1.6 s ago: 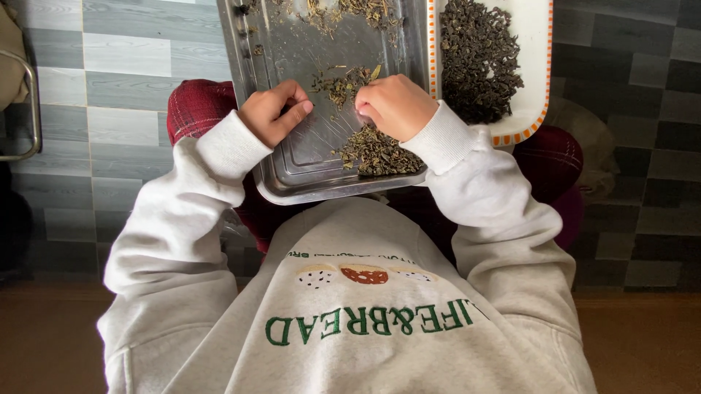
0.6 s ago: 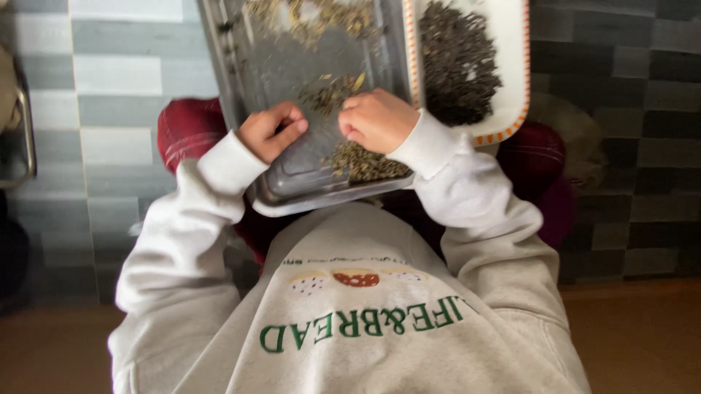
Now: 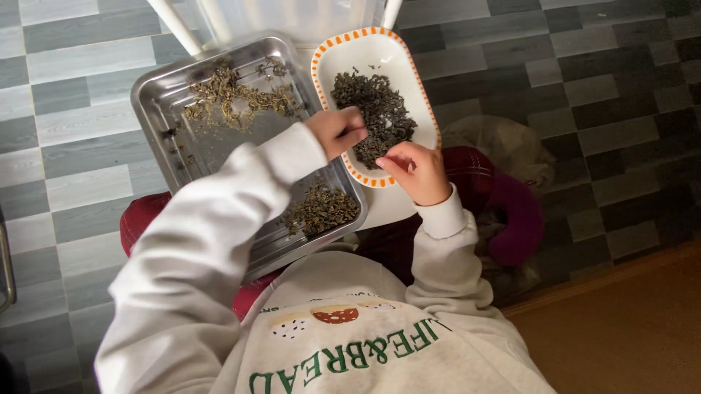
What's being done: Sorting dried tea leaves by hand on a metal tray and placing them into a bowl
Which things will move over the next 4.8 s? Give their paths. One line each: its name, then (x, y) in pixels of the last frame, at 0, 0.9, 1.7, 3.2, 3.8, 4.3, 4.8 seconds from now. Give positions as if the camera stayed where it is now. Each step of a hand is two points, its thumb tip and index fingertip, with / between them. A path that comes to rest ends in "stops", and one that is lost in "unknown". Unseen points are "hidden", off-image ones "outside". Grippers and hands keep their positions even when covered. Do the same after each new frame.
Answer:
small scatter of dried tea leaves: (276, 167) (276, 167) (276, 167) (276, 167) (272, 174) (274, 171) (261, 176)
left hand: (368, 136)/(358, 134) (433, 122)/(414, 75) (320, 63)/(317, 54) (262, 172)/(267, 158) (270, 170)/(270, 165) (268, 172)/(263, 161) (265, 167)/(266, 169)
right hand: (382, 160)/(384, 157) (415, 109)/(399, 67) (431, 92)/(393, 66) (298, 147)/(297, 151) (276, 162)/(285, 161) (277, 142)/(286, 150) (297, 105)/(305, 127)

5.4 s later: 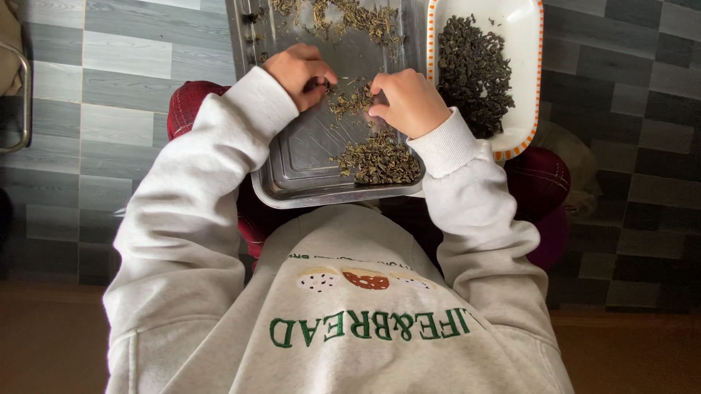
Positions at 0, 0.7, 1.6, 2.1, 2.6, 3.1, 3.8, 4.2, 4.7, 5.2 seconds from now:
left hand: (321, 88)/(333, 85) (325, 90)/(331, 86) (292, 32)/(297, 25) (320, 50)/(313, 57) (342, 91)/(350, 87) (333, 68)/(335, 66) (355, 67)/(348, 58) (354, 71)/(354, 71) (324, 34)/(329, 44) (330, 57)/(319, 60)
right hand: (368, 113)/(374, 91) (376, 99)/(379, 103) (372, 94)/(369, 87) (374, 84)/(375, 90) (371, 96)/(373, 100) (421, 45)/(419, 56) (371, 87)/(371, 86) (392, 52)/(382, 50) (397, 44)/(398, 72) (361, 71)/(360, 80)

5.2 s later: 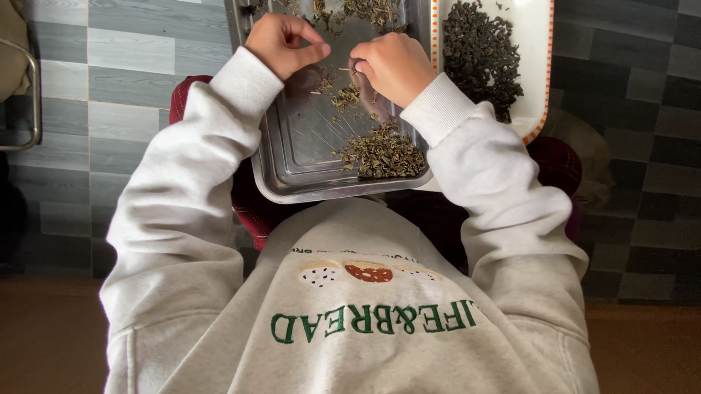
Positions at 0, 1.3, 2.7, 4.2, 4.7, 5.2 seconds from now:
small scatter of dried tea leaves: (345, 96) (345, 96) hidden (383, 121) hidden hidden
left hand: (331, 47)/(319, 51) (331, 77)/(327, 73) (513, 37)/(515, 43) (395, 135)/(392, 79) (383, 119)/(366, 66) (406, 156)/(398, 108)
right hand: (362, 61)/(362, 71) (389, 46)/(389, 54) (598, 75)/(552, 61) (412, 190)/(434, 147) (408, 185)/(429, 147) (408, 184)/(427, 147)

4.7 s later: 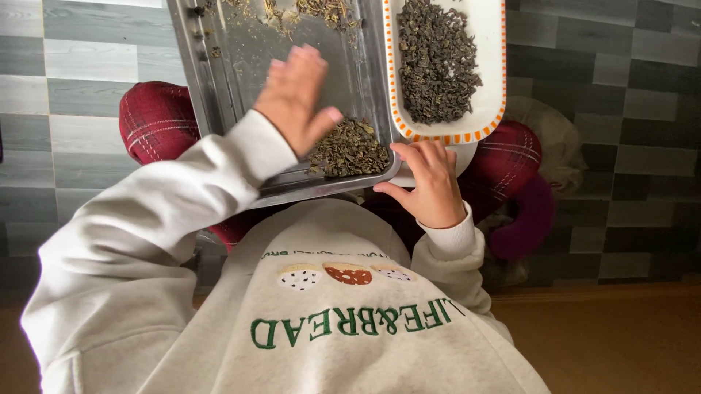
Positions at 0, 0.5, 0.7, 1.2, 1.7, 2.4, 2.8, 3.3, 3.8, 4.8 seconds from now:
loose pile of stemmy dried tea leaves: (298, 11) (298, 11) (298, 11) (298, 11) outside outside outside (215, 39) (214, 51) (217, 55)
left hand: (346, 123)/(325, 70) (370, 159)/(361, 111) (369, 135)/(366, 87) (324, 106)/(323, 75) (237, 81)/(183, 41) (240, 80)/(180, 38) (233, 76)/(184, 39) (229, 75)/(184, 40) (217, 73)/(185, 41) (224, 73)/(179, 37)
right hand: (375, 187)/(393, 148) (375, 186)/(390, 148) (373, 188)/(392, 151) (346, 164)/(358, 111) outside (224, 1)/outside (196, 23)/outside (212, 55)/(207, 27) (208, 54)/(198, 33) (234, 80)/(223, 25)

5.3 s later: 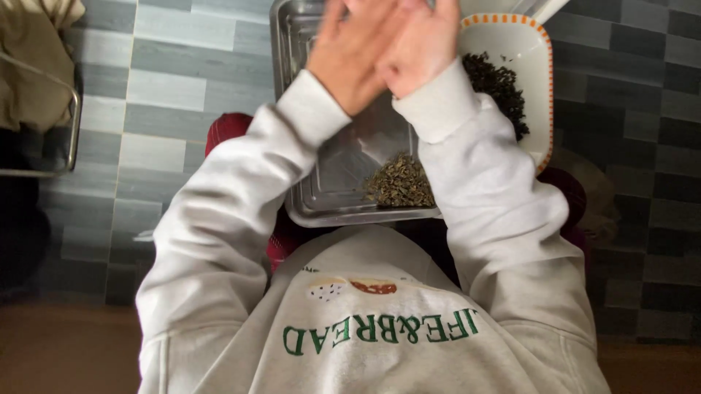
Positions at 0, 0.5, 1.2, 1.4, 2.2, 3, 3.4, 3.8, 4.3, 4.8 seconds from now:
small clump of dried tea leaves: hidden hidden (349, 96) (359, 100) (369, 98) (367, 107) (371, 107) (370, 108) (370, 105) (366, 102)
right hand: outside (367, 25)/outside (343, 100)/(340, 87) (349, 103)/(345, 74) (330, 168)/(342, 99) (393, 98)/(366, 87) (382, 114)/(390, 109) (380, 122)/(383, 113) (385, 119)/(381, 116) (375, 110)/(372, 108)

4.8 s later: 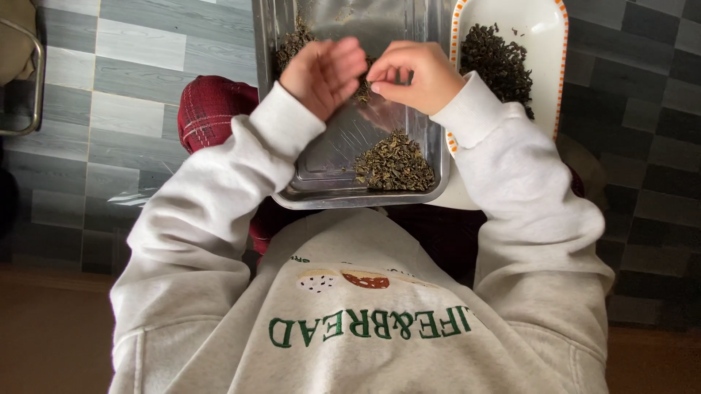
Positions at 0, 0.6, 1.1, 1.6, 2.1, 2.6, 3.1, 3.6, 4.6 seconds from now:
few dark tea leaf pieces: hidden hidden hidden (341, 100) (306, 96) (307, 98) (316, 101) (314, 102) (312, 96)
left hand: (336, 43)/(356, 42) (297, 64)/(331, 63) (308, 66)/(345, 70) (317, 69)/(350, 71) (299, 64)/(315, 67) (300, 66)/(317, 68) (309, 71)/(326, 73) (306, 72)/(337, 68) (301, 67)/(324, 67)
right hand: (372, 89)/(369, 86) (371, 68)/(369, 55) (351, 83)/(346, 75) (351, 74)/(348, 71) (367, 90)/(363, 87) (364, 93)/(363, 93) (333, 82)/(326, 80) (364, 101)/(367, 97) (325, 86)/(311, 83)

